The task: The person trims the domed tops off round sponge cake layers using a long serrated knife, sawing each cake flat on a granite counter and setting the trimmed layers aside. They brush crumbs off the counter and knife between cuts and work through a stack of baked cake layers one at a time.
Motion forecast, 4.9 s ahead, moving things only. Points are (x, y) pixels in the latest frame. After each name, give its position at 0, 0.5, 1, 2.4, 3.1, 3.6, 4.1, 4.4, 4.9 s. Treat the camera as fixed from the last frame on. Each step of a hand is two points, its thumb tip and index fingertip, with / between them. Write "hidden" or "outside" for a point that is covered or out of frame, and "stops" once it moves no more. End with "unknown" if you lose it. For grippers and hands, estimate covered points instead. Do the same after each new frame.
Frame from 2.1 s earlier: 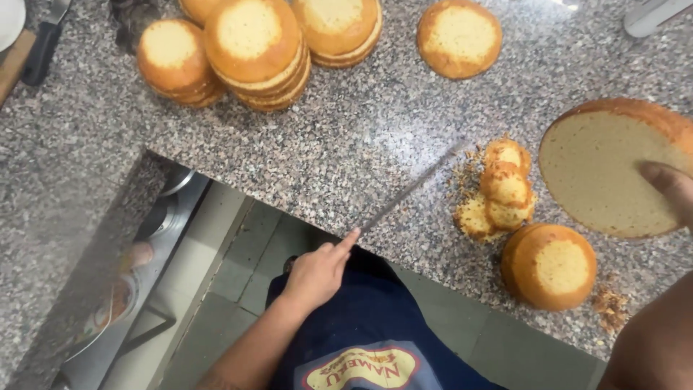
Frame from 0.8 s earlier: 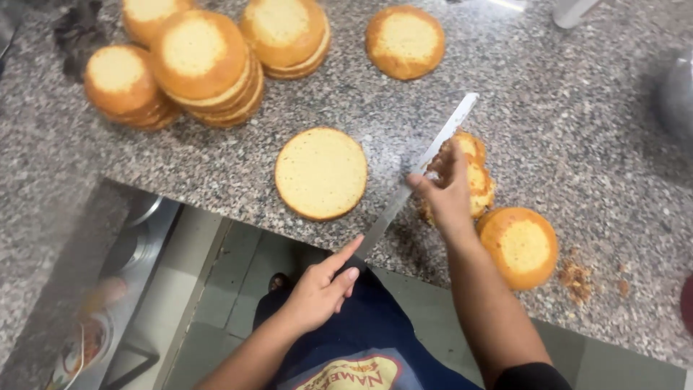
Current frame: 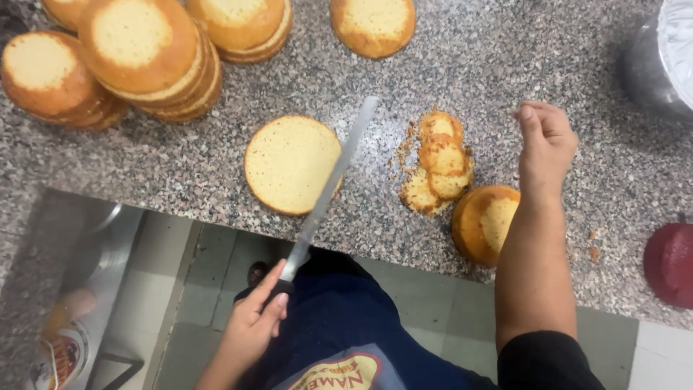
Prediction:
long serrated knife with black handle: (326, 197) (247, 205) (197, 221) (193, 219) (182, 252) (176, 249) (168, 256) (187, 224) (195, 220)
left hand: (285, 301)/(282, 265) (214, 312)/(210, 278) (155, 321)/(155, 291) (191, 294)/(188, 266) (173, 331)/(171, 300) (170, 320)/(165, 290) (162, 319)/(152, 292) (181, 277)/(183, 248) (185, 274)/(190, 244)
right hand: (522, 111)/(516, 116) (486, 165)/(487, 159) (454, 177)/(459, 170) (335, 148)/(341, 144) (278, 164)/(287, 125) (264, 182)/(267, 135) (258, 175)/(280, 134) (259, 171)/(280, 136) (269, 180)/(295, 149)

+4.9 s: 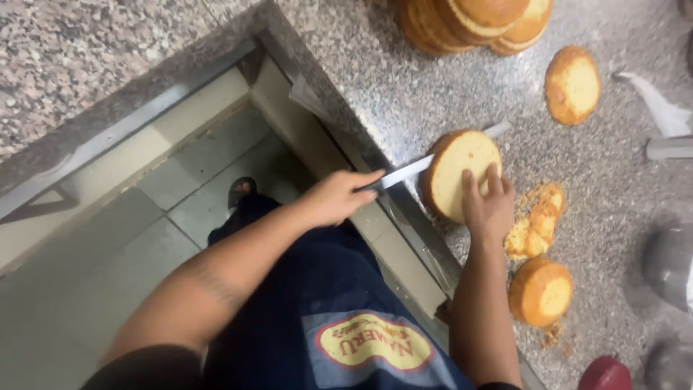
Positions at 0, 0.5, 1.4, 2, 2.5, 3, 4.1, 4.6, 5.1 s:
long serrated knife with black handle: (427, 164) (431, 168) (413, 180) (460, 176) (464, 189) (468, 192) (415, 207) (408, 213) (405, 219)
flat-cut round sponge cake: (462, 175) (464, 180) (471, 175) (481, 172) (476, 180) (479, 173) (474, 171) stops
left hand: (373, 196)/(384, 172) (377, 197)/(390, 173) (340, 210)/(357, 187) (402, 199)/(414, 177) (400, 210)/(413, 190) (406, 214)/(420, 194) (342, 221)/(360, 202) (332, 223)/(349, 203) (329, 232)/(345, 211)
right hand: (466, 172)/(493, 164) (465, 179)/(490, 175) (481, 181)/(514, 178) (481, 188)/(506, 185) (491, 191)/(520, 190) (497, 191)/(524, 193) (492, 186)/(531, 194) stops

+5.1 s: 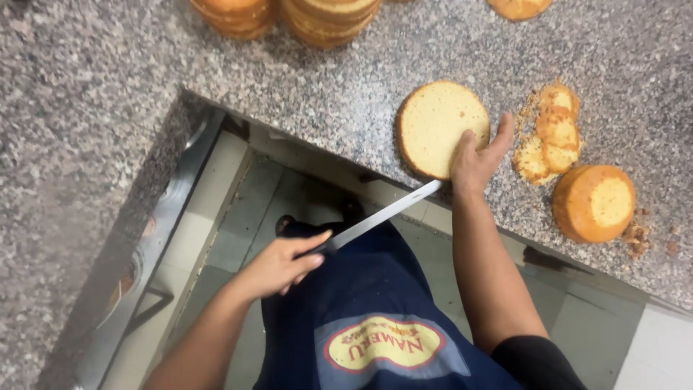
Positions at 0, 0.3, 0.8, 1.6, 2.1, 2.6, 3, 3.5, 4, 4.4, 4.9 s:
long serrated knife with black handle: (384, 213) (390, 225) (408, 243) (324, 135) (351, 138) (436, 74) (471, 50) (431, 144) (372, 208) (297, 232) (295, 171)
flat-cut round sponge cake: (443, 130) (444, 136) (441, 130) (439, 138) (419, 145) (419, 145) (419, 145) (419, 145) (419, 145) (419, 145) (419, 151)
domed sponge cake top slice: (520, 7) (520, 7) (520, 7) (520, 7) (520, 7) (520, 7) (542, 1) (503, 91) (455, 128) (434, 137) (427, 143)
left hand: (318, 261)/(329, 234) (319, 263)/(333, 236) (328, 274)/(346, 248) (282, 232)/(278, 206) (300, 231)/(296, 205) (384, 114)/(382, 98) (433, 82)/(428, 85) (353, 205)/(356, 191) (302, 263)/(310, 246) (204, 300)/(214, 282) (241, 266)/(243, 245)
right hand: (470, 134)/(509, 115) (471, 127)/(498, 109) (466, 122)/(483, 107) (478, 128)/(478, 121) (508, 136)/(518, 129) (486, 190)/(508, 175) (492, 194)/(513, 181) (507, 189)/(520, 177) (492, 121)/(500, 120) (446, 111)/(464, 95) (450, 133)/(441, 114)

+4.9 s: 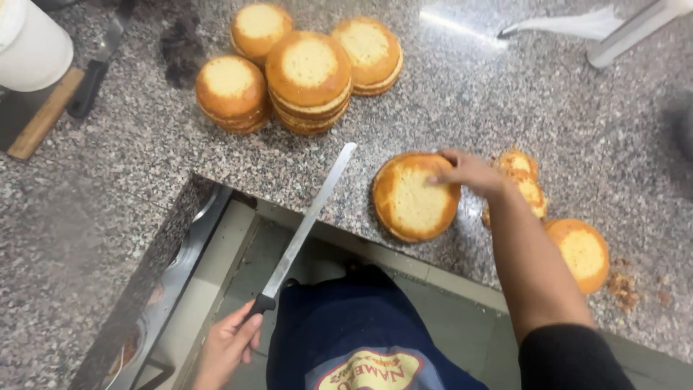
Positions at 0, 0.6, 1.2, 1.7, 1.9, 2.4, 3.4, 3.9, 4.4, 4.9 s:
long serrated knife with black handle: (303, 230) (289, 250) (413, 201) (375, 181) (435, 208) (390, 238) (437, 191) (455, 216) (404, 219) (426, 202)
flat-cut round sponge cake: (415, 200) (457, 81) stops
domed sponge cake top slice: (417, 193) (460, 71) (451, 67) stops
left hand: (258, 320)/(261, 301) (309, 350)/(292, 337) (384, 271)/(388, 239) (353, 244)/(352, 216) (391, 259)/(399, 232) (376, 315)/(367, 281) (406, 252)/(402, 226) (402, 266)/(413, 240) (372, 285)/(371, 256) (397, 257)/(392, 232)
right hand: (432, 182)/(426, 166) (480, 62)/(472, 45) (523, 65)/(560, 35) (659, 248)/(680, 241) (676, 294)/(665, 291) (649, 285)/(636, 280) (624, 327)/(606, 328) (516, 285)/(516, 275) (524, 208)/(526, 192) (527, 212)/(523, 190)

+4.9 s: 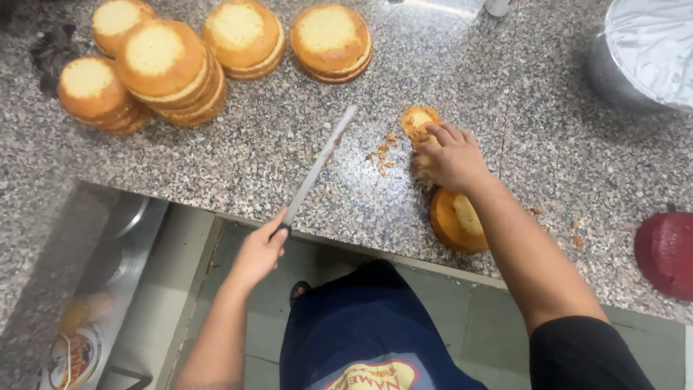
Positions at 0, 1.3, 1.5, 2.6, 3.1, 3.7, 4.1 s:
long serrated knife with black handle: (314, 173) (304, 191) (312, 179) (311, 211) (329, 243) (352, 255) (361, 275)
left hand: (285, 231)/(284, 207) (264, 246)/(270, 222) (274, 238)/(278, 215) (261, 264)/(272, 237) (300, 315)/(302, 286) (334, 338)/(327, 308) (340, 365)/(333, 335)
right hand: (421, 171)/(416, 149) (409, 173)/(408, 160) (447, 131)/(443, 124) (379, 248)/(362, 243) (384, 243)/(366, 241) (401, 243)/(384, 242) (406, 244)/(391, 243)

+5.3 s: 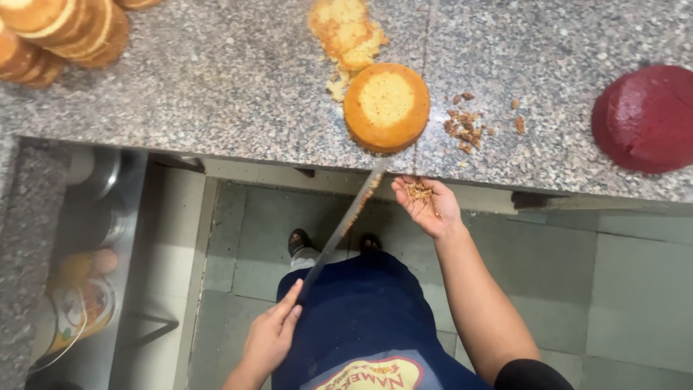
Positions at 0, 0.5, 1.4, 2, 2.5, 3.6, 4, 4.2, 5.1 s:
long serrated knife with black handle: (338, 235) (322, 188) (187, 117) (216, 226) (170, 105) (231, 236) (113, 164) (179, 164) (275, 212)
left hand: (301, 310)/(302, 281) (294, 284)/(287, 255) (185, 195)/(175, 167) (199, 295)/(195, 269) (183, 166)/(195, 185) (193, 289)/(185, 305) (103, 219)/(113, 226) (154, 215)/(155, 228) (212, 236)/(206, 240)
right hand: (424, 178)/(405, 178) (561, 97)/(525, 104) (480, 149)/(491, 140) (348, 201)/(340, 204) (302, 194)/(297, 201) (274, 177)/(258, 178) (301, 180)/(287, 183) (305, 178)/(289, 180) (388, 200)/(373, 198)

